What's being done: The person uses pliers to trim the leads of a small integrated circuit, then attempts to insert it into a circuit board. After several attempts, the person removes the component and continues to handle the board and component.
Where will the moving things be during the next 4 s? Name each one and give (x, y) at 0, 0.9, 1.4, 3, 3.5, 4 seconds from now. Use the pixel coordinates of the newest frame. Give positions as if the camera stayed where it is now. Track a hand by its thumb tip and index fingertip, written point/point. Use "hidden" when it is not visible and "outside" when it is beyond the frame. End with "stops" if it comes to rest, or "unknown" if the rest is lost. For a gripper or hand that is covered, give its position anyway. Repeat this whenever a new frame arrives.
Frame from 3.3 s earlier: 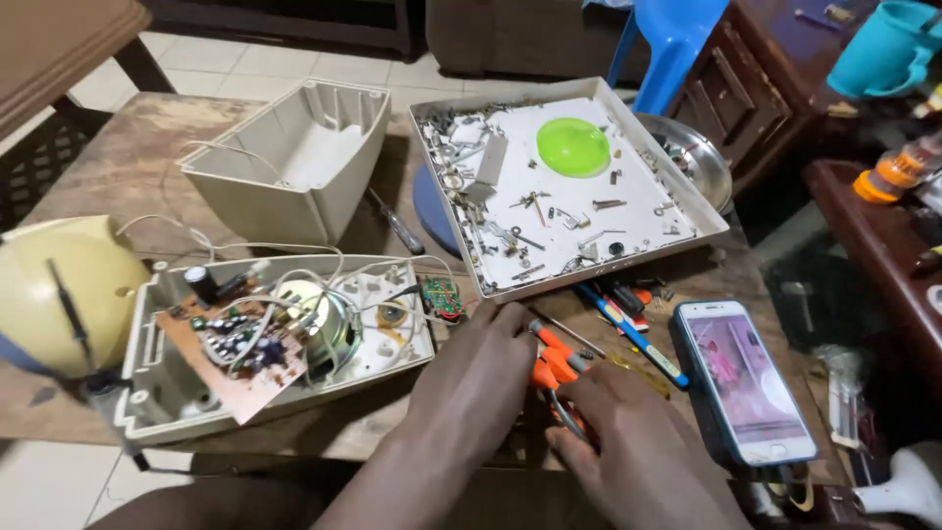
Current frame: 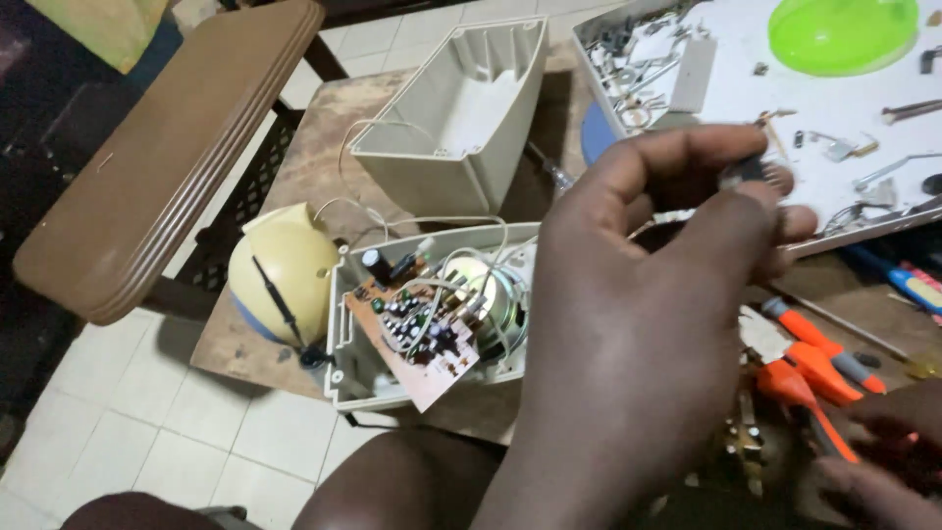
orange-handled pliers: (792, 368) outside (879, 408) hidden hidden (853, 485)
small black integrated circuit: (752, 175) (741, 241) (714, 266) (788, 275) (796, 277) (807, 275)
left hand: (758, 184)/(762, 146) (737, 243)/(722, 212) (731, 248)/(720, 209) (781, 259)/(769, 231) (795, 259)/(784, 230) (824, 253)/(813, 227)
right hand: (813, 461)/(847, 470) outside outside unknown

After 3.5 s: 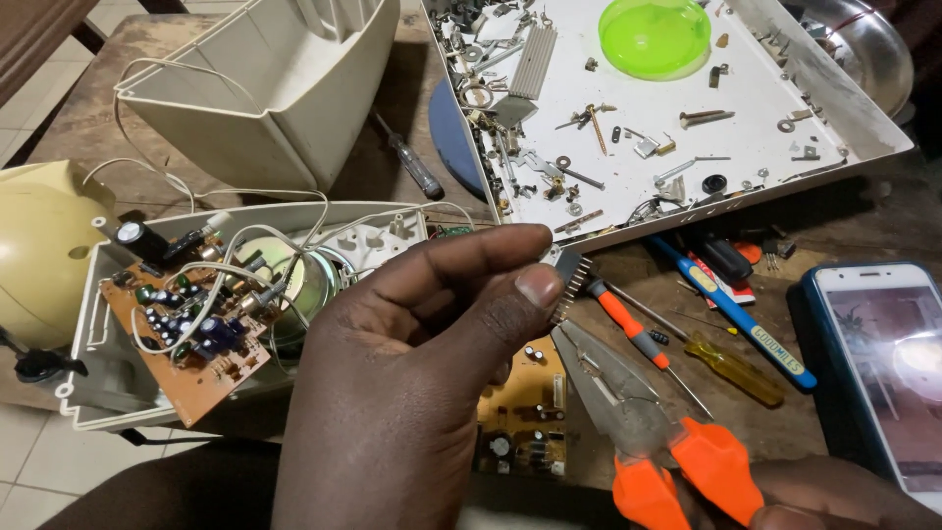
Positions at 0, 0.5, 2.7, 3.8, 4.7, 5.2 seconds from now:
orange-handled pliers: hidden (662, 455) hidden (644, 338) (650, 343) (650, 343)
small black integrated circuit: (568, 280) (576, 278) (535, 267) (585, 387) (604, 411) (612, 426)
left hand: (562, 261)/(564, 230) (586, 255)/(586, 228) (573, 323)/(576, 304) (565, 369)/(574, 358) (249, 257)/(253, 273) (98, 349)/(73, 288)

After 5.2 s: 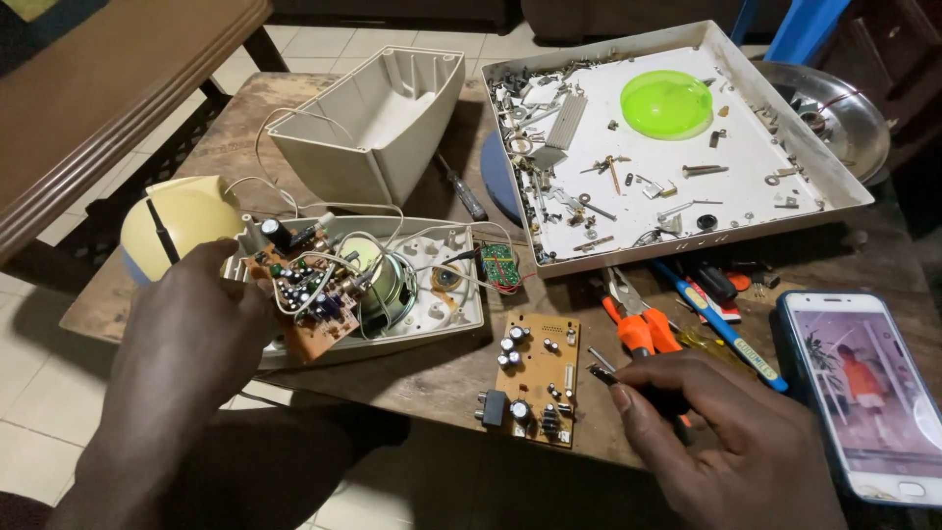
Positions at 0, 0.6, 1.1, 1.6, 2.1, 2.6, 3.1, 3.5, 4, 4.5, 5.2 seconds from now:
small black integrated circuit: (603, 375) (594, 385) (566, 408) (552, 394) stops
orange circuit board with green underside and white wires: (306, 294) (345, 278) (423, 361) (510, 373) (513, 368) stops
left hand: (257, 287)/(238, 250) (313, 286)/(321, 261) (416, 343)/(404, 320) (509, 408)/(485, 391) (521, 407)/(497, 384) stops
right hand: (625, 396)/(622, 381) (611, 402)/(609, 392) (594, 410)/(587, 398) (576, 402)/(566, 387) (562, 412)/(557, 395) (571, 409)/(558, 391) (572, 412)/(559, 393) (579, 411)/(564, 396) (587, 410)/(573, 400) (584, 412)/(573, 399) (578, 412)/(569, 396)

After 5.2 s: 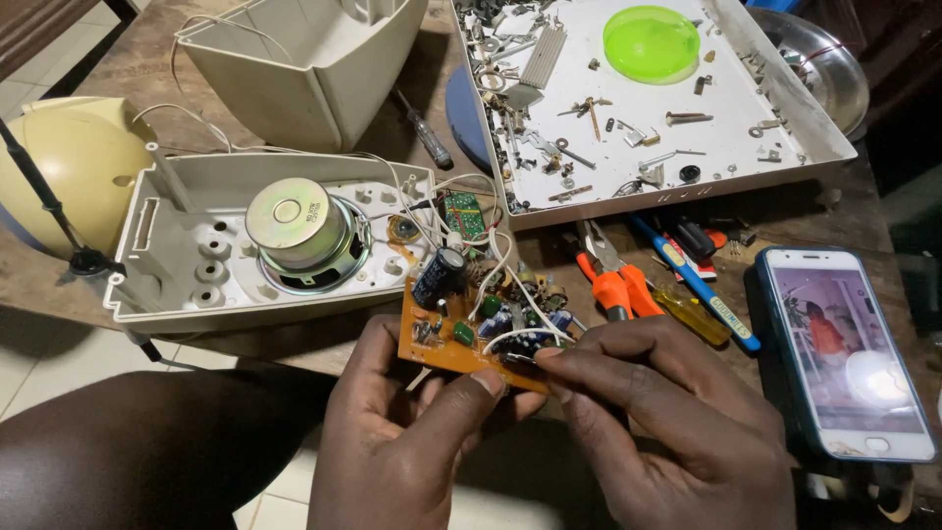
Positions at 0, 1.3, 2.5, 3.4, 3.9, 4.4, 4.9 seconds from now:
small black integrated circuit: (521, 362) (584, 378) (537, 375) (640, 392) (607, 376) (632, 357) (590, 388)
orange circuit board with green underside and white wires: (477, 324) (488, 330) (498, 330) (485, 330) (502, 312) (530, 279) (484, 306)
left hand: (491, 369)/(464, 344) (481, 359)/(458, 326) (508, 375)/(475, 358) (481, 358)/(440, 318) (443, 338)/(398, 272) (439, 334)/(394, 282) (467, 337)/(411, 270)
right hand: (552, 376)/(543, 359) (603, 395)/(593, 379) (550, 378)/(551, 365) (611, 369)/(601, 341) (634, 357)/(617, 337) (646, 329)/(630, 329) (604, 359)/(586, 353)

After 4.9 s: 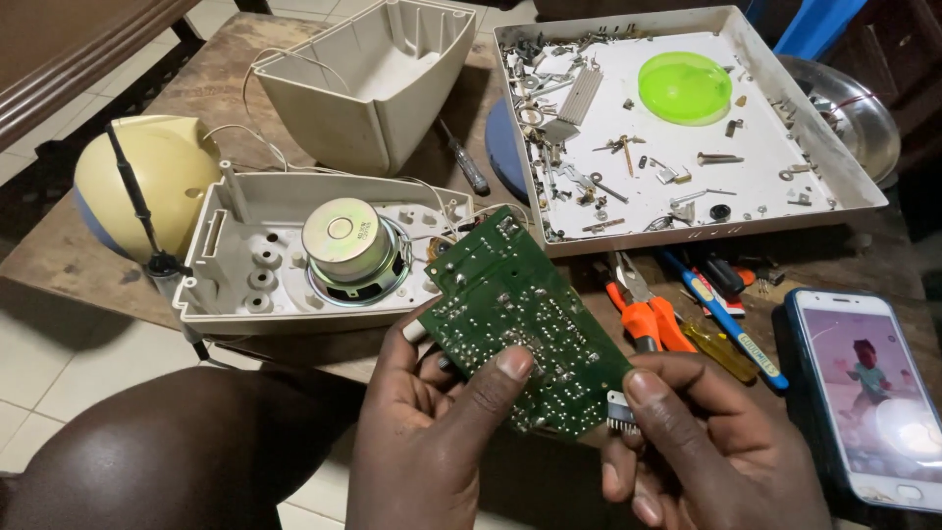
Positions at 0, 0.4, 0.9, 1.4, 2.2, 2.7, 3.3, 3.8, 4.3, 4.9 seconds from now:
small black integrated circuit: (621, 412) (598, 444) (592, 452) (589, 451) (557, 490) (533, 519) (535, 510) (584, 476) (639, 461) (632, 456)
orange circuit board with green underside and white wires: (523, 327) (504, 341) (504, 348) (501, 338) (498, 375) (452, 419) (489, 424) (536, 409) (562, 391) (554, 389)
left hand: (510, 356)/(456, 289) (538, 368)/(462, 280) (550, 379)/(454, 280) (542, 369)/(447, 284) (521, 306)/(445, 231) (468, 280)/(458, 214) (409, 348)/(475, 283) (541, 388)/(485, 283) (589, 435)/(491, 284) (574, 415)/(479, 280)
right hand: (636, 385)/(617, 379) (609, 411)/(604, 401) (608, 430)/(608, 403) (602, 423)/(601, 400) (607, 417)/(597, 405) (548, 450)/(540, 441) (541, 465)/(535, 465) (584, 435)/(565, 429) (636, 417)/(612, 409) (637, 411)/(597, 394)

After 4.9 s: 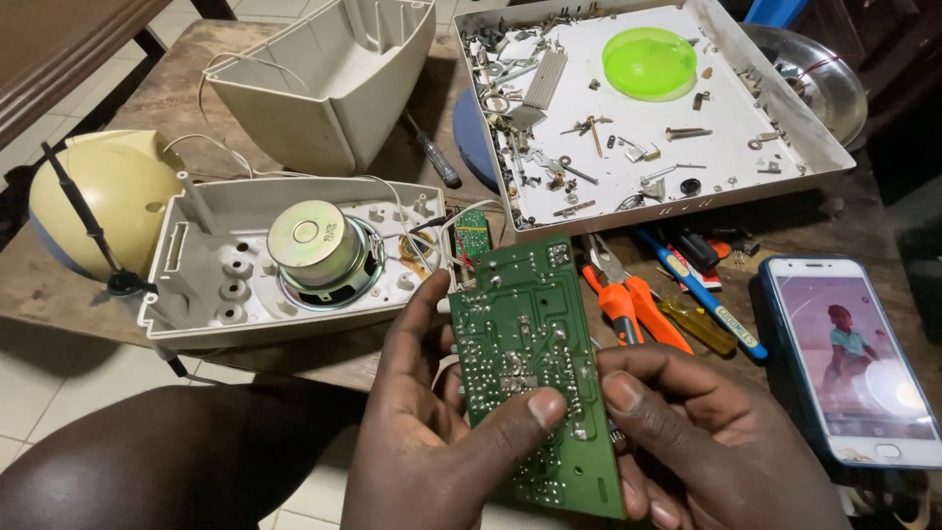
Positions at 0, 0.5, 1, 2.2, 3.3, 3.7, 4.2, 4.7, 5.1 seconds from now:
small black integrated circuit: (617, 436) (629, 338) hidden (606, 387) (618, 398) (619, 394) (598, 373) (577, 393) (533, 428)
orange circuit board with green underside and white wires: (533, 375) (471, 366) (409, 385) (510, 372) (521, 394) (519, 392) (501, 386) (487, 386) (489, 386)
left hand: (547, 399)/(450, 271) (493, 366)/(433, 277) (411, 332)/(448, 282) (463, 228)/(611, 189) (458, 198)/(619, 158) (447, 255)/(582, 212) (418, 233)/(561, 186) (395, 260)/(536, 205) (372, 275)/(517, 216)
right hand: (618, 390)/(579, 377) (612, 382)/(601, 365) (610, 378)/(603, 359) (614, 386)/(606, 352) (578, 398)/(574, 359) (584, 395)/(580, 350) (604, 401)/(600, 355) (579, 419)/(578, 367) (555, 438)/(555, 379)

